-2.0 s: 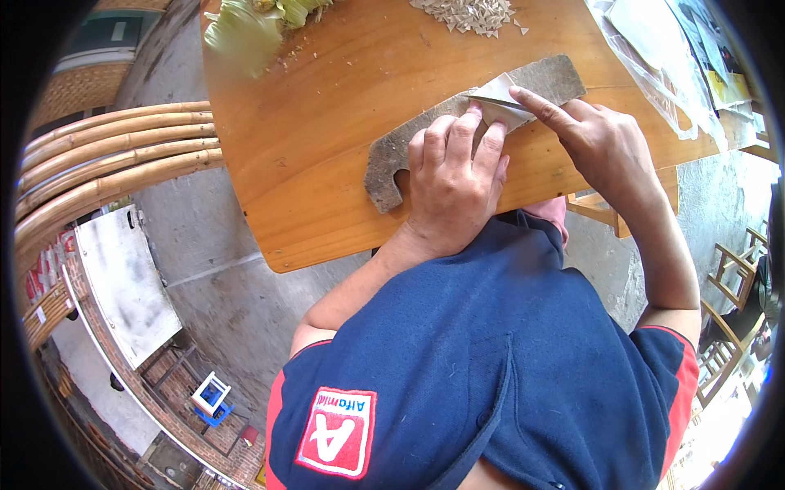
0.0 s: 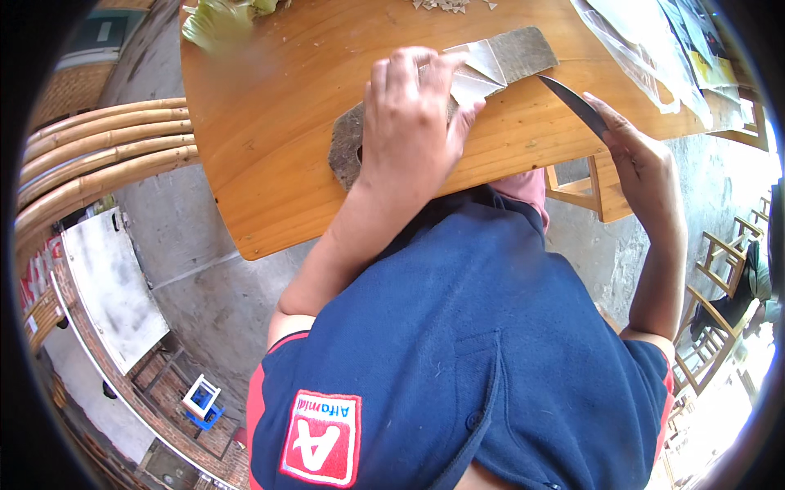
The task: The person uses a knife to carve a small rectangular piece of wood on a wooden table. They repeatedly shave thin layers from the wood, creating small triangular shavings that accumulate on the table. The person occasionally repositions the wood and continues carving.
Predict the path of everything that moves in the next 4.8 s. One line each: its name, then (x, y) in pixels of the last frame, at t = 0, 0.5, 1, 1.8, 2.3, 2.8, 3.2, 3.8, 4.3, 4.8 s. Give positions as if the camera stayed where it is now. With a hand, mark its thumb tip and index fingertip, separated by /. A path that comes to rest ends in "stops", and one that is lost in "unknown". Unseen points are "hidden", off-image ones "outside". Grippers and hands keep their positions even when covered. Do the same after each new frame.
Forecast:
knife with dark pointed blade: (580, 107) (544, 129) (521, 112) (551, 111) (523, 104) (483, 95) (481, 95) (492, 112) (494, 113) (482, 95)
large pale triangular piece: (480, 60) (483, 52) (363, 38) (349, 28) stops
pale triangular piece: (471, 89) (471, 89) (471, 89) (460, 80) (455, 83) (458, 73) stops
left hand: (483, 104)/(463, 54) (452, 52)/(446, 36) (346, 54)/(340, 42) (453, 91)/(429, 70) (451, 96)/(433, 76) (466, 144)/(467, 101) (462, 139)/(467, 101) stops
right hand: (608, 138)/(589, 98) (566, 156)/(553, 116) (546, 139)/(531, 97) (564, 142)/(558, 101) (542, 144)/(531, 90) (520, 144)/(487, 82) (524, 164)/(491, 82) (531, 185)/(504, 112) (515, 180)/(507, 104) (514, 172)/(494, 88)

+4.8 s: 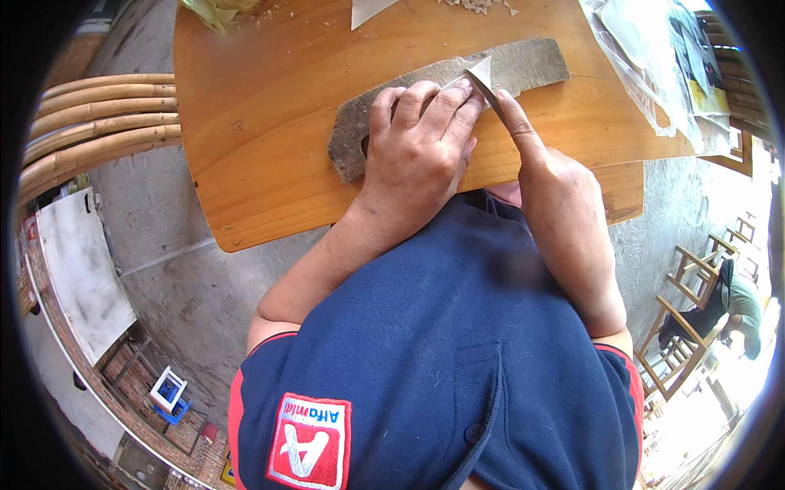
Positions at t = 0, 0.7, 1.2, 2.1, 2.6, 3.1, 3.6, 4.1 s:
knife with dark pointed blade: (491, 98) (517, 86) (510, 87) (543, 99) (521, 98) (515, 99) (508, 95) (515, 108)
pale triangular piece: (475, 75) (484, 79) (487, 82) (483, 83) (468, 90) (466, 90) (465, 89) (479, 87)
left hand: (464, 139)/(480, 101) (474, 120)/(479, 81) (472, 119)/(479, 83) (484, 117)/(481, 73) (485, 117)/(490, 78) (484, 118)/(489, 76) (481, 114)/(485, 77) (479, 115)/(482, 76)
right hand: (513, 178)/(506, 93) (571, 124)/(529, 79) (573, 114)/(523, 76) (596, 144)/(553, 85) (553, 145)/(528, 87) (544, 159)/(522, 91) (546, 168)/(520, 89) (543, 164)/(524, 100)

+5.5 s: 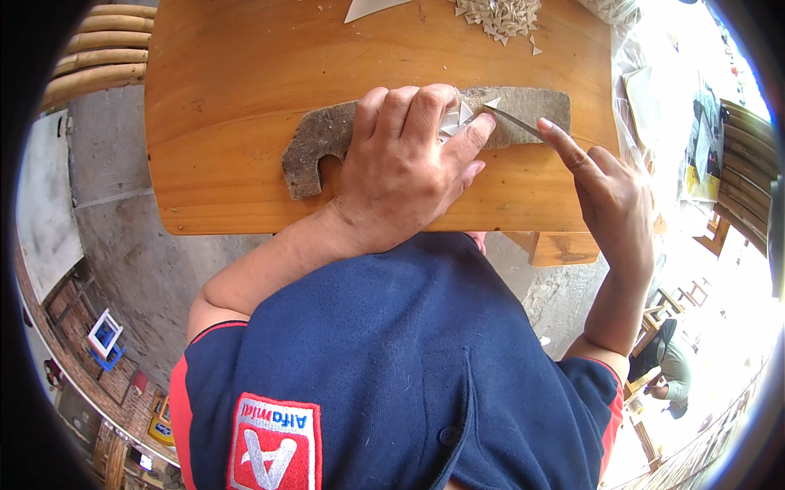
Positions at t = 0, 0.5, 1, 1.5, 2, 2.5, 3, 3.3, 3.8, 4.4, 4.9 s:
knife with dark pointed blade: (521, 125) (526, 128) (527, 136) (515, 133) (508, 134) (515, 159) (512, 163) (516, 168) (506, 155) (504, 148) (516, 159)
pale triangular piece: (454, 121) (454, 117) (454, 114) (452, 116) (451, 114) (445, 112) (445, 113) (441, 115) (445, 118) (446, 119) (438, 119)
left hand: (466, 164)/(489, 122) (465, 159)/(492, 119) (470, 162)/(495, 107) (467, 161)/(491, 111) (465, 158)/(492, 109) (466, 151)/(482, 111) (467, 152)/(479, 115) (463, 150)/(481, 114) (455, 149)/(473, 127) (453, 148)/(473, 127) (449, 137)/(461, 118)
right hand: (586, 173)/(540, 118) (586, 182)/(546, 126) (550, 189)/(542, 132) (540, 193)/(527, 130) (531, 208)/(521, 134) (529, 217)/(529, 157) (528, 221)/(525, 159) (532, 226)/(528, 165) (537, 215)/(520, 154) (549, 214)/(520, 151) (546, 212)/(531, 154)

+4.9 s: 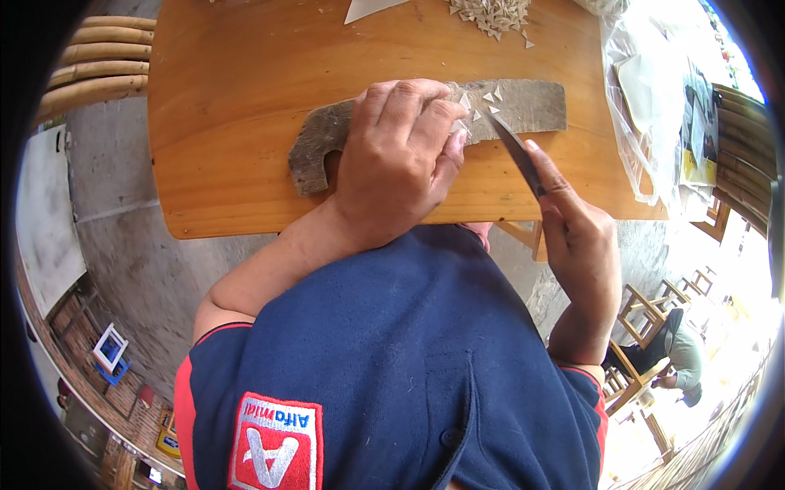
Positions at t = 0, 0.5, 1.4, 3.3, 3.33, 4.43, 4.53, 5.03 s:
knife with dark pointed blade: (516, 151) (513, 143) (500, 118) (491, 132) (494, 135) (513, 137) (508, 135) (506, 135)
right hand: (549, 201)/(532, 145) (542, 194)/(527, 135) (562, 164)/(520, 115) (512, 210)/(510, 129) (517, 210)/(513, 133) (549, 194)/(527, 134) (545, 194)/(521, 135) (545, 194)/(520, 135)

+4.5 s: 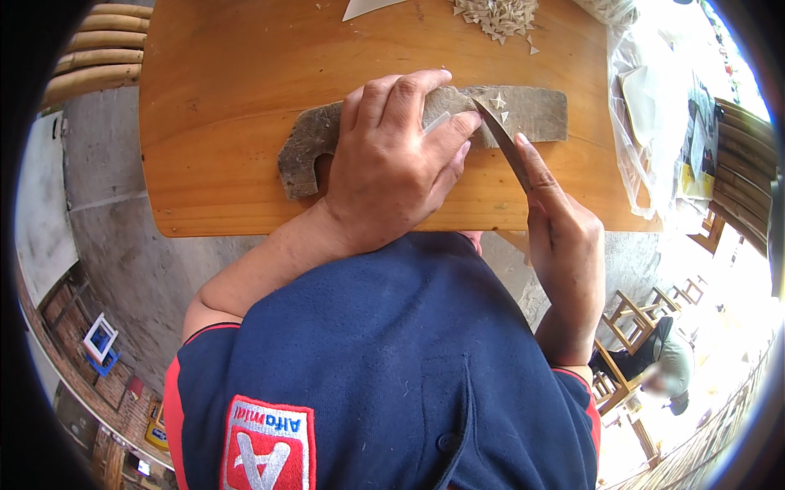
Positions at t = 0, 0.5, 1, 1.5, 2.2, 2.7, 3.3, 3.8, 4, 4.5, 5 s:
knife with dark pointed blade: (505, 142) (503, 141) (515, 150) (536, 138) (554, 95) (547, 133) (510, 151) (486, 174) (512, 166) (537, 170) (508, 147)
pale triangular piece: (437, 121) (437, 122) (447, 129) (456, 137) (454, 131) (453, 122) stops
small pale triangular piece: hidden hidden hidden hidden hidden hidden hidden (473, 128) (499, 121) stops
bunch of tiny triangular shavings: (499, 105) (499, 105) (500, 101) (508, 107) (521, 66) stops
left hand: (450, 146)/(473, 118) (449, 144)/(471, 119) (445, 135)/(450, 122) (446, 151)/(454, 124) (447, 136)/(452, 111) (462, 124)/(456, 107) (434, 128)/(429, 116) (439, 123)/(448, 100) (434, 127)/(449, 106) (462, 152)/(480, 111) (462, 162)/(495, 120)
right hand: (540, 204)/(518, 142) (540, 203)/(517, 143) (536, 202)/(527, 147) (554, 188)/(545, 139) (575, 136)/(566, 86) (555, 177)/(556, 133) (528, 191)/(523, 144) (512, 214)/(507, 162) (530, 210)/(529, 160) (549, 223)/(555, 165) (510, 210)/(522, 140)

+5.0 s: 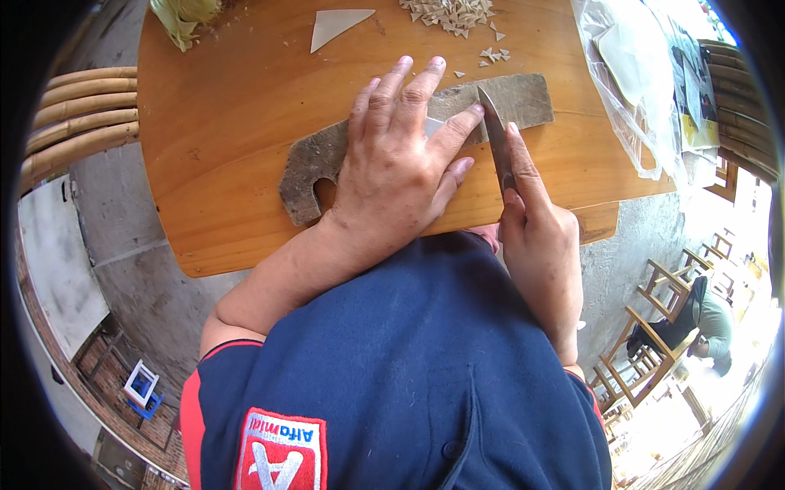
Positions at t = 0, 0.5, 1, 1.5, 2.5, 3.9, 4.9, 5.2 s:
knife with dark pointed blade: (497, 137) (494, 136) (495, 139) (516, 152) (507, 124) (540, 116) (519, 109) (536, 116)
right hand: (512, 199)/(507, 127) (512, 205)/(510, 126) (505, 221)/(519, 132) (532, 212)/(528, 147) (549, 187)/(519, 126) (581, 167)/(554, 117) (589, 156)/(544, 105) (596, 173)/(557, 114)

